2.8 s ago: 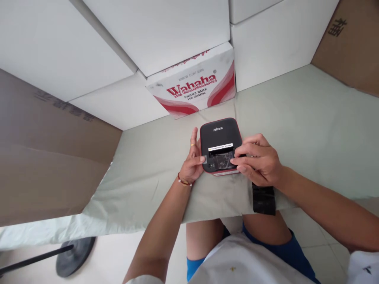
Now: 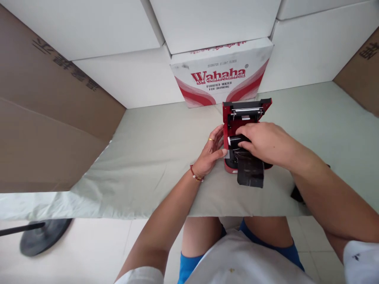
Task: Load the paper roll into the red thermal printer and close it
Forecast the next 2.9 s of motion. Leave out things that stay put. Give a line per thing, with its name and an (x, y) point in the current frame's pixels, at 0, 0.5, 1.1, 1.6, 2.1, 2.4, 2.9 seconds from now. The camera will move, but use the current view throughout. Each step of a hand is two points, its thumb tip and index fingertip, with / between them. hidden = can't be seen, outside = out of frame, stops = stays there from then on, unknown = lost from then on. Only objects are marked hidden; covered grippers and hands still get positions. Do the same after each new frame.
black paper roll with long tail: (240, 143) (239, 142) (240, 140) (242, 140) (247, 149) hidden hidden
left hand: (227, 151)/(225, 125) (227, 151)/(225, 125) (228, 151)/(225, 127) (236, 167)/(244, 159) (235, 166)/(239, 155) stops
right hand: (244, 140)/(241, 137) (246, 138)/(244, 137) (243, 136)/(239, 134) (277, 89)/(267, 87) (268, 141)/(256, 131) (265, 151)/(254, 141) (265, 148)/(254, 144)

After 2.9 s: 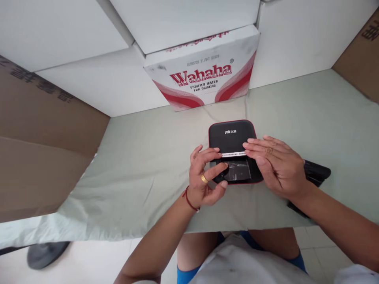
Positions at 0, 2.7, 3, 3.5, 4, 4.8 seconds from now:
black paper roll with long tail: hidden (281, 180) (273, 183) stops
black paper roll with short tail: (316, 172) (316, 172) (309, 173) (274, 161) (234, 147) (225, 152)
left hand: (225, 182)/(227, 168) (214, 167)/(210, 136) (214, 167)/(210, 136) (214, 167)/(210, 136) (215, 165)/(211, 136) (232, 183)/(237, 173)
right hand: (256, 158)/(243, 154) (278, 168)/(276, 164) (305, 166)/(299, 157) unknown

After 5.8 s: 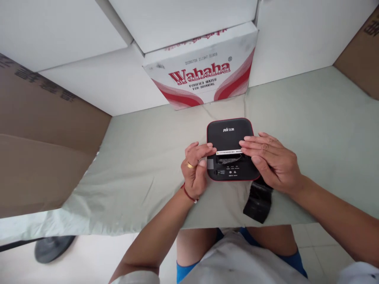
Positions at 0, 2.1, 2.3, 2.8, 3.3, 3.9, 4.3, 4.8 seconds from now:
black paper roll with long tail: (260, 196) (260, 196) (260, 196) (301, 190) (227, 142) (219, 151) (223, 150) (227, 149)
left hand: (202, 163)/(213, 150) (213, 161)/(209, 131) (212, 161)/(208, 131) (214, 162)/(210, 131) (212, 159)/(210, 138) (232, 188)/(244, 181) (218, 174)/(228, 163) (226, 174)/(235, 164)

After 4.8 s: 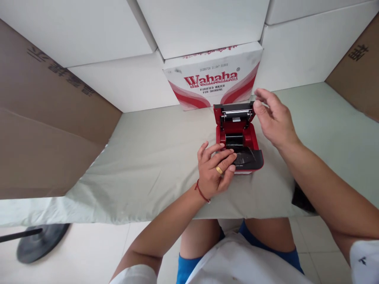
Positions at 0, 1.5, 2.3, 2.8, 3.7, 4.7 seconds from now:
black paper roll with long tail: (235, 141) hidden (235, 145) (235, 146) (276, 168) (262, 180)
black paper roll with short tail: (302, 197) (302, 197) (302, 197) (302, 197) (302, 197) (257, 150)
left hand: (231, 166)/(240, 156) (230, 169)/(235, 161) (221, 153)/(207, 125) (222, 155)/(217, 130) stops
right hand: (253, 103)/(251, 91) (255, 153)/(244, 145) (249, 176)/(238, 169) (226, 136)/(231, 138) (274, 167)/(276, 160) (258, 148)/(256, 137)

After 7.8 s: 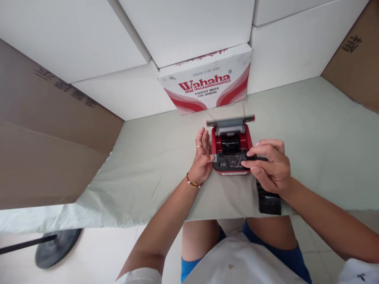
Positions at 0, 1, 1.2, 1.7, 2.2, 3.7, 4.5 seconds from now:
black paper roll with long tail: (269, 197) (269, 197) (269, 197) (265, 168) hidden (224, 143) hidden
black paper roll with short tail: (231, 145) (243, 143) (305, 147) (282, 183) stops
left hand: (216, 156)/(203, 128) (208, 158)/(206, 159) (209, 159)/(207, 160) (210, 158)/(208, 159) (212, 152)/(201, 152) (221, 168)/(224, 163) (221, 168)/(220, 157)
right hand: (252, 166)/(241, 167) (245, 147)/(246, 139) (300, 151)/(302, 146) (264, 163)/(259, 158) unknown

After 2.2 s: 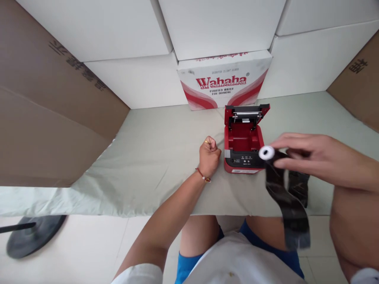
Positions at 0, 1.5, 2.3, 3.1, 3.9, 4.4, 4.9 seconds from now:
left hand: (222, 149)/(211, 148) (236, 164)/(238, 160) (235, 164)/(237, 153) (227, 151)/(216, 134) (229, 151)/(223, 129) stops

